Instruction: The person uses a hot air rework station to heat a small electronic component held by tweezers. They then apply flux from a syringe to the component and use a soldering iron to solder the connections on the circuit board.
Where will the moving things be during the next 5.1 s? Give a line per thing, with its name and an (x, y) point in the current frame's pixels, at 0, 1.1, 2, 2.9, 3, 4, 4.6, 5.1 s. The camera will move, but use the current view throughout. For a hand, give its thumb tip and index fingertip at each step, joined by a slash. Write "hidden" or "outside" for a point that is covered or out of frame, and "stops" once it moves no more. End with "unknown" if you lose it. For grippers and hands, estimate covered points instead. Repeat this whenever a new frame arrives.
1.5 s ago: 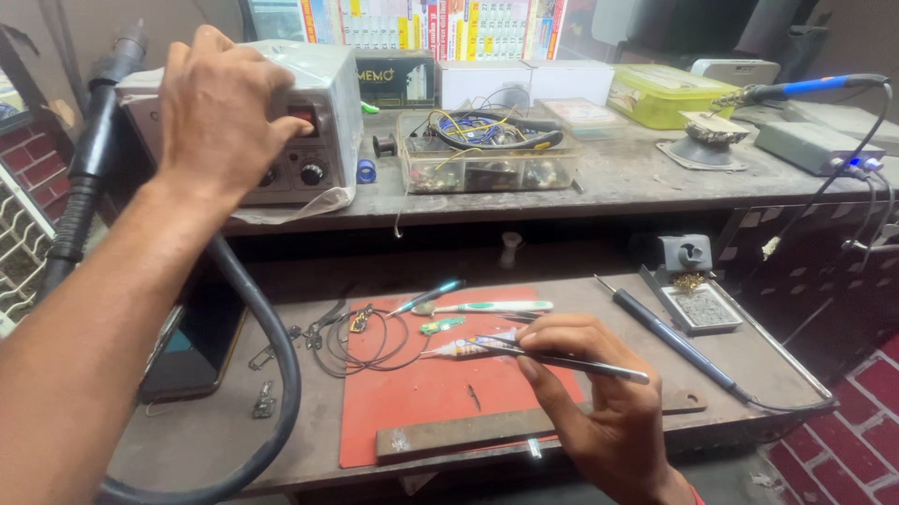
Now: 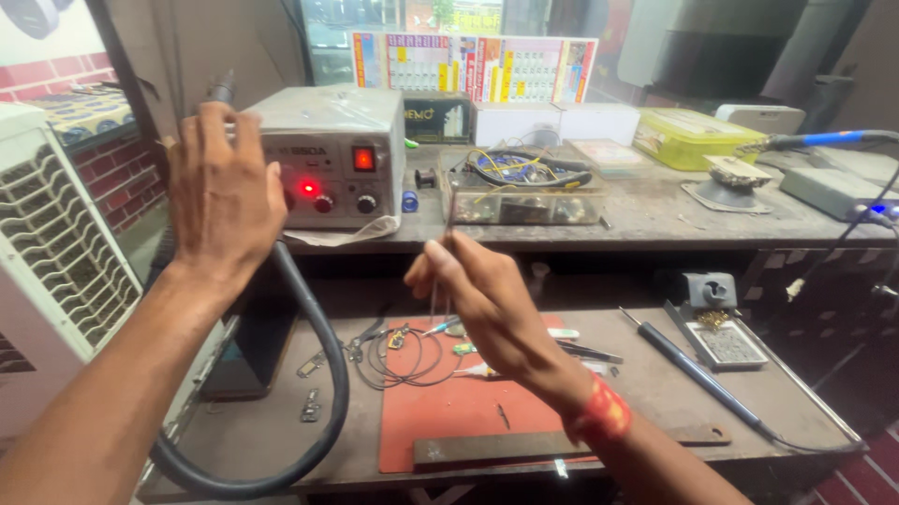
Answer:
black hot air gun with hose: (215, 115) (204, 139) (213, 133) (254, 105) (263, 105) (352, 143) (389, 183) (384, 204)
silver metal tweezers: (445, 250) (303, 233) (294, 267) (347, 196) (356, 192) (414, 170) (423, 215) (443, 229)
left hand: (279, 167)/(252, 124) (213, 186)/(189, 153) (210, 171)/(206, 141) (250, 135)/(227, 104) (258, 137)/(238, 102) (349, 215)/(375, 159) (375, 218)/(370, 198) (400, 210)/(394, 195)
right hand: (434, 246)/(422, 279) (282, 216)/(302, 247) (277, 250)/(284, 268) (331, 187)/(316, 201) (341, 176)/(325, 186) (379, 148)/(372, 153) (419, 178)/(403, 188) (425, 198)/(402, 210)

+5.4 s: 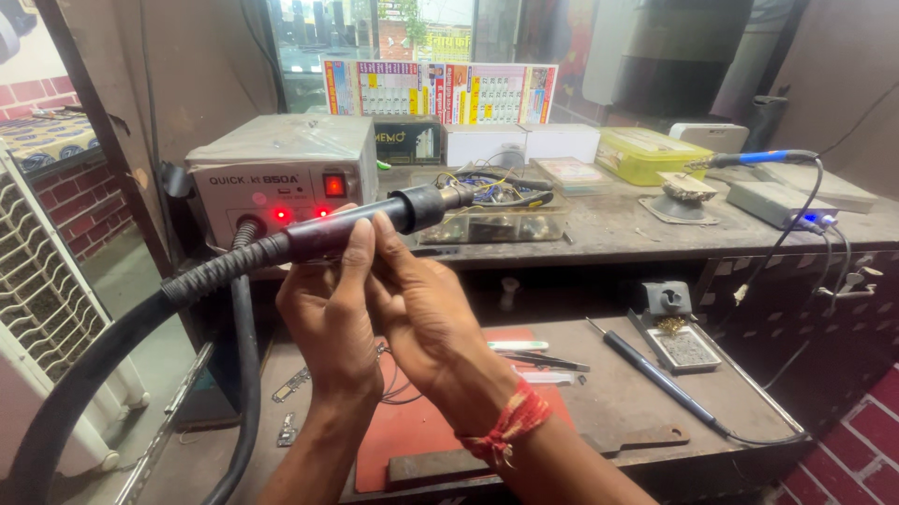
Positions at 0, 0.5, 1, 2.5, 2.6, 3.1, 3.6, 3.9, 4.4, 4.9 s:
black hot air gun with hose: (346, 230) (363, 238) (399, 271) (431, 317) (433, 317) (432, 321) (426, 332) (429, 336) (439, 344) (443, 351)
silver metal tweezers: (409, 254) (473, 290) (545, 353) (626, 416) (626, 419) (631, 438) (636, 482) outside outside outside
left hand: (362, 232)/(360, 231) (371, 244)/(367, 240) (406, 271)/(403, 273) (441, 319)/(436, 311) (443, 320)/(441, 312) (442, 320)/(454, 318) (435, 330)/(439, 334) (443, 334)/(444, 336) (451, 340)/(452, 347) (454, 349)/(455, 353)
right hand: (389, 228)/(367, 238) (469, 265)/(446, 275) (535, 347)/(516, 345) (601, 407)/(596, 397) (601, 409)/(596, 399) (600, 428)/(602, 418) (601, 469)/(609, 457) (594, 495)/(607, 482) outside outside

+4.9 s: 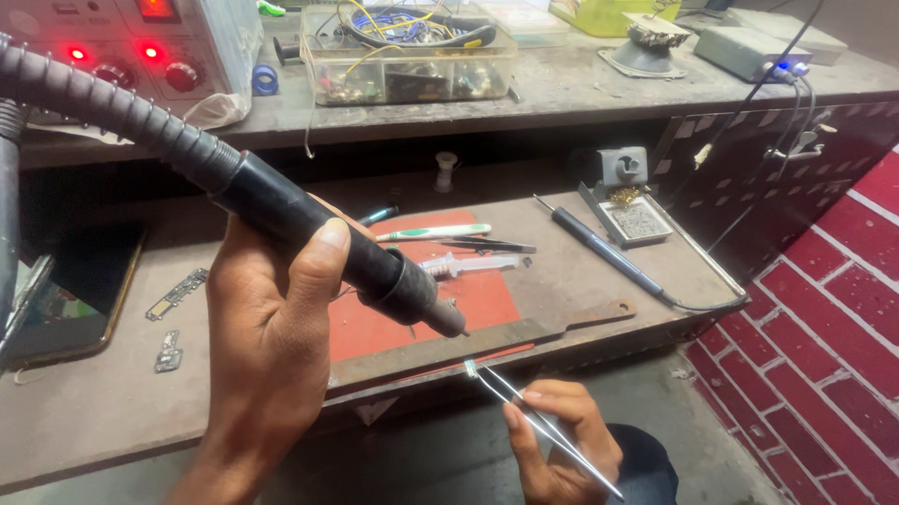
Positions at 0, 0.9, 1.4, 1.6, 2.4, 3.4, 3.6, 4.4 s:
black hot air gun with hose: (317, 233) (330, 242) (334, 242) (337, 244) (345, 250) (356, 253) (358, 255) (365, 257)
silver metal tweezers: (548, 429) (522, 436) (515, 431) (513, 432) stops
left hand: (334, 228)/(342, 236) (346, 241)/(348, 243) (351, 241)/(352, 247) (349, 245)/(351, 243) (362, 251)/(363, 252) (377, 257)/(376, 259) (379, 257)/(379, 258) (386, 261)/(382, 256)
right hand: (512, 406)/(532, 399) (502, 420)/(526, 416) (494, 415)/(520, 412) stops

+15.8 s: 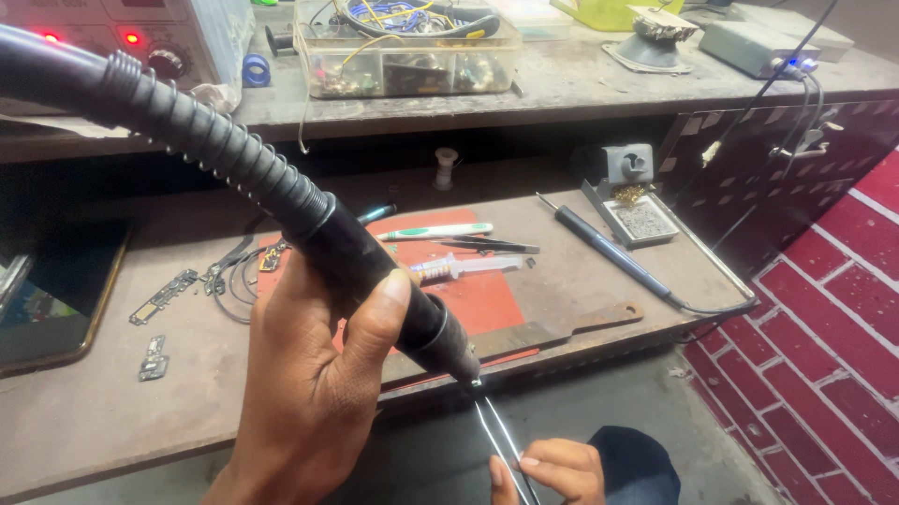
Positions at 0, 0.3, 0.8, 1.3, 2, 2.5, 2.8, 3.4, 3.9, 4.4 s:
black hot air gun with hose: (377, 275) (379, 274) (381, 271) (375, 265) (365, 264) stops
left hand: (398, 282)/(389, 269) (400, 282)/(391, 269) (402, 279)/(393, 271) (398, 273)/(389, 261) (388, 273)/(384, 263) (386, 273)/(382, 263) (382, 270)/(378, 263) (388, 273)/(383, 266) (385, 277)/(380, 267) (381, 275)/(377, 268)
right hand: (494, 450)/(530, 461) (495, 452)/(534, 464) (500, 452)/(536, 466) (491, 442)/(526, 448) (489, 425)/(517, 432) (490, 428)/(517, 432) (490, 427)/(520, 431) (491, 427)/(518, 435) (492, 426)/(519, 436) (493, 429)/(523, 442)

